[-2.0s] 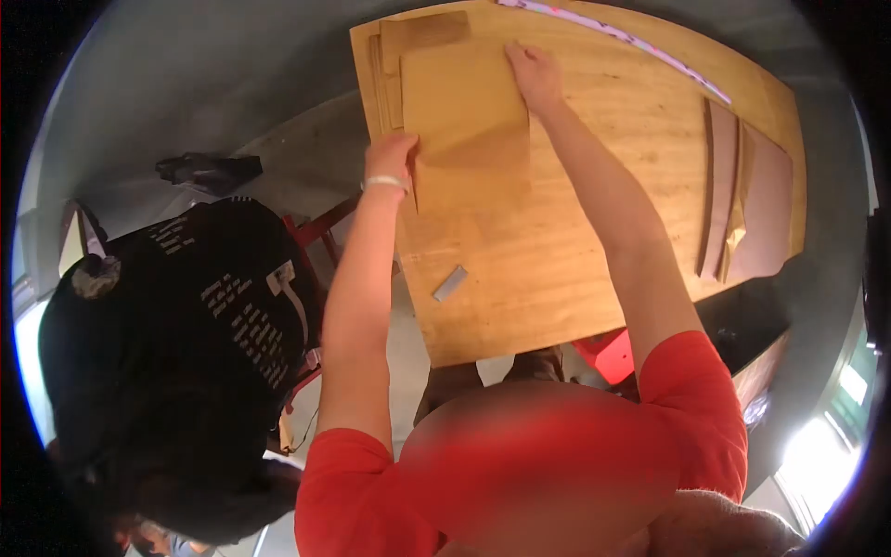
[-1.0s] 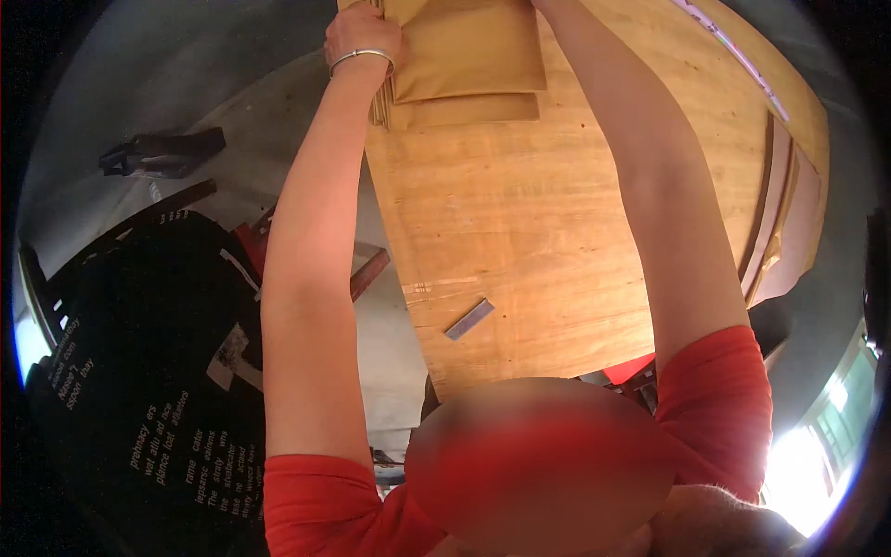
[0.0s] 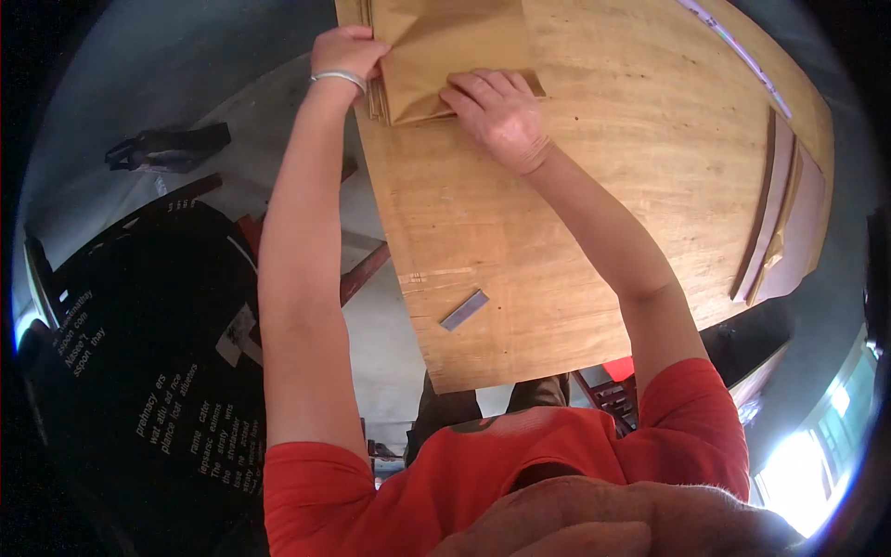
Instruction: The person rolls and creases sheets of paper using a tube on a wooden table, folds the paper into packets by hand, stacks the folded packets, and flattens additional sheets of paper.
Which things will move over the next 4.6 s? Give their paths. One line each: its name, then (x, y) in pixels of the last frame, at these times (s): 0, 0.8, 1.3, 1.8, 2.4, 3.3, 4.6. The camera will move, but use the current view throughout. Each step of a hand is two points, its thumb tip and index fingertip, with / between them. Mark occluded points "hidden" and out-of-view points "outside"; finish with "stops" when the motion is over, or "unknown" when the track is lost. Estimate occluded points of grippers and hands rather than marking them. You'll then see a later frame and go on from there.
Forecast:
folded gold paper packet: (448, 49) (441, 35) (437, 36) (444, 35) stops
stack of folded gold packets: (432, 70) (448, 43) stops
left hand: (388, 39)/(380, 34) (381, 62)/(361, 33) (366, 28)/(347, 4) (378, 31)/(368, 8) (481, 336)/(485, 319) outside unknown
right hand: (466, 106)/(447, 88) (509, 86)/(532, 57) (512, 1)/outside outside (558, 240)/(565, 214) (651, 353)/(659, 348) outside/(496, 548)

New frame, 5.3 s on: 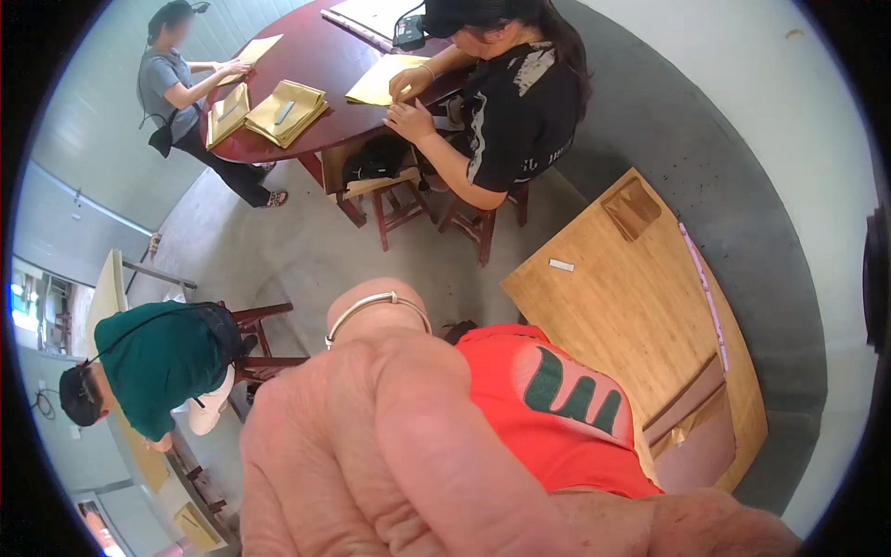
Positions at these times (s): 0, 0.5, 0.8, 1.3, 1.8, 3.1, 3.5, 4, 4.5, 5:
short grey metal bar: (561, 265) (561, 265) (561, 265) (561, 265) (561, 265) (569, 263) (566, 265) (625, 226) (632, 216) (632, 216)
left hand: (301, 544)/outside (396, 513)/(437, 518) (411, 413)/(441, 392) (427, 347)/(417, 348) (434, 334)/(428, 340) (562, 268)/(563, 262) (562, 265)/(560, 258) (621, 235)/(613, 235) (626, 235)/(623, 216) (561, 335)/(562, 327)
right hand: (506, 282)/(502, 289) (463, 229)/(459, 236) (417, 181)/(415, 190) (521, 306)/(520, 310) (530, 442)/(527, 447) (605, 424)/(599, 430) (611, 396)/(607, 398) (604, 398)/(600, 400) (592, 398)/(585, 404) (590, 412)/(577, 417)

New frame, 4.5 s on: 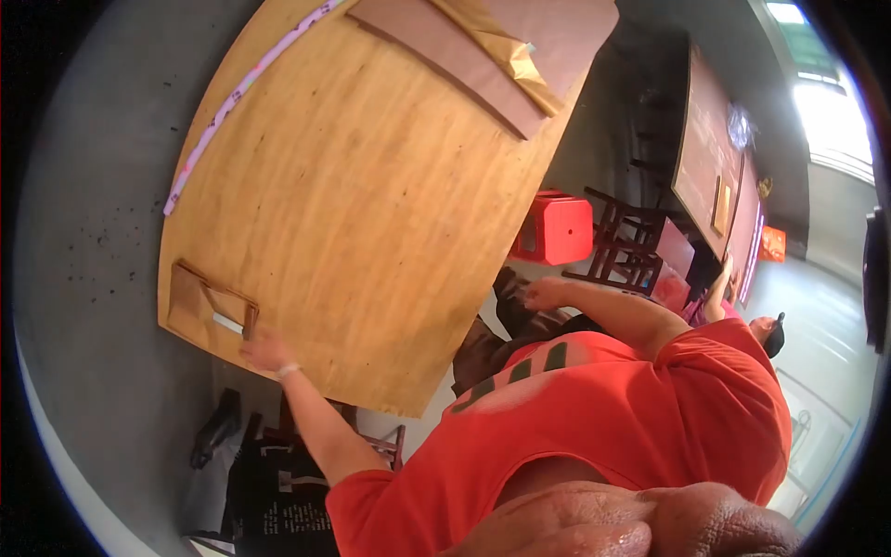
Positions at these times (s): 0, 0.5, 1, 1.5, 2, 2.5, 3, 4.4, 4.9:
large pink-brown paper sheet with gold side: (536, 42) (536, 42) (536, 42) (536, 42) (536, 42) (536, 42) (536, 42) (577, 36) (572, 54)
left hand: (262, 325)/(243, 344) (458, 368)/(439, 354) (476, 327)/(456, 316) (535, 287)/(522, 277) (532, 254)/(521, 232) (510, 240)/(491, 212) (486, 245)/(477, 228) (515, 241)/(512, 217) (508, 230)/(505, 210)
right hand: (528, 305)/(532, 301) (547, 304)/(550, 305) (608, 264)/(593, 272) (635, 286)/(625, 291) (579, 246)/(581, 243) (559, 219)/(559, 191) (537, 230)/(540, 218) (530, 56)/(534, 52) (504, 87)/(498, 78)

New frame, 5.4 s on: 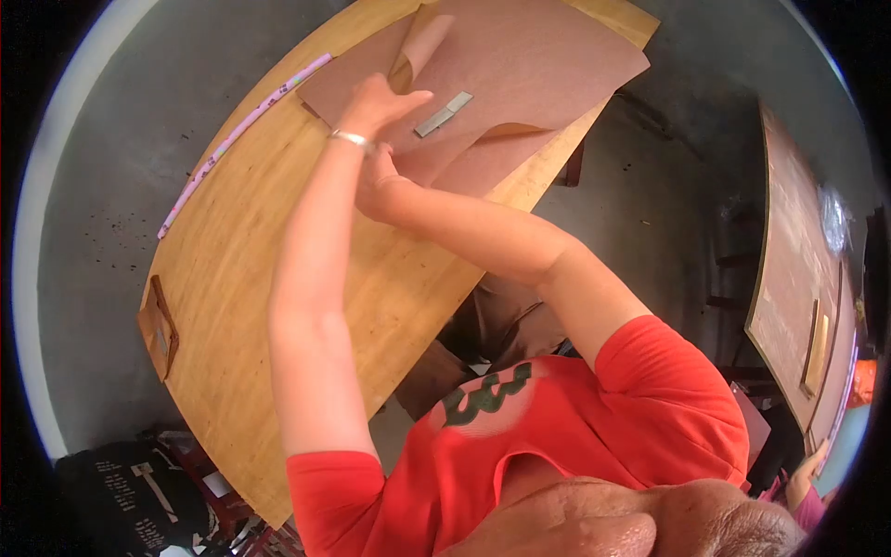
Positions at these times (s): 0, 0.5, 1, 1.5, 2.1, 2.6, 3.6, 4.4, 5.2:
large pink-brown paper sheet with gold side: (501, 86) (499, 91) (505, 98) (490, 90) (463, 91) (456, 100) (465, 105) (481, 86) (467, 105)
left hand: (421, 95)/(379, 84) (460, 87)/(419, 82) (465, 82)/(455, 82) (348, 62)/(348, 71) (307, 89)/(312, 89) (314, 100)/(307, 107) (383, 138)/(368, 120) stops
right hand: (363, 193)/(358, 175) (365, 200)/(358, 181) (379, 231)/(360, 211) (473, 182)/(466, 157) (458, 195)/(440, 175) (445, 215)/(433, 191) (508, 123)/(515, 99) (569, 47)/(582, 35) (575, 48)/(579, 39)

